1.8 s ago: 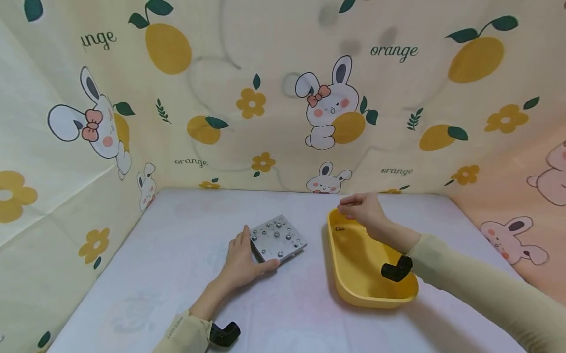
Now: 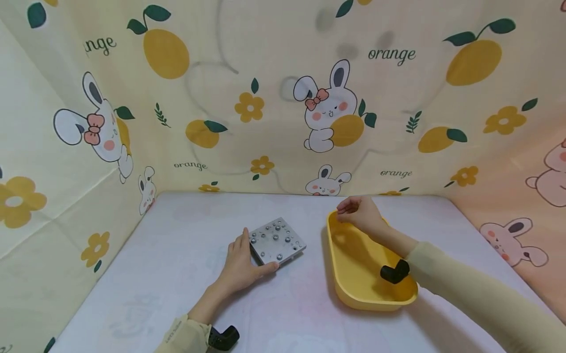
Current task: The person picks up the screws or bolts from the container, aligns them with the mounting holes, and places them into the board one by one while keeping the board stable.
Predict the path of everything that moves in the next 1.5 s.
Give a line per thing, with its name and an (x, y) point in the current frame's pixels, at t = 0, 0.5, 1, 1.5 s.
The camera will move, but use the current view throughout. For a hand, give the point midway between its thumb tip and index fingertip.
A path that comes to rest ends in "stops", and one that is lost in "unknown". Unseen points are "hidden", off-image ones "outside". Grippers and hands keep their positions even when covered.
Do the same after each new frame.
small metal bolt: (338, 213) (297, 230) (295, 240) (295, 242)
right hand: (341, 214) (304, 228) (300, 236) (301, 240)

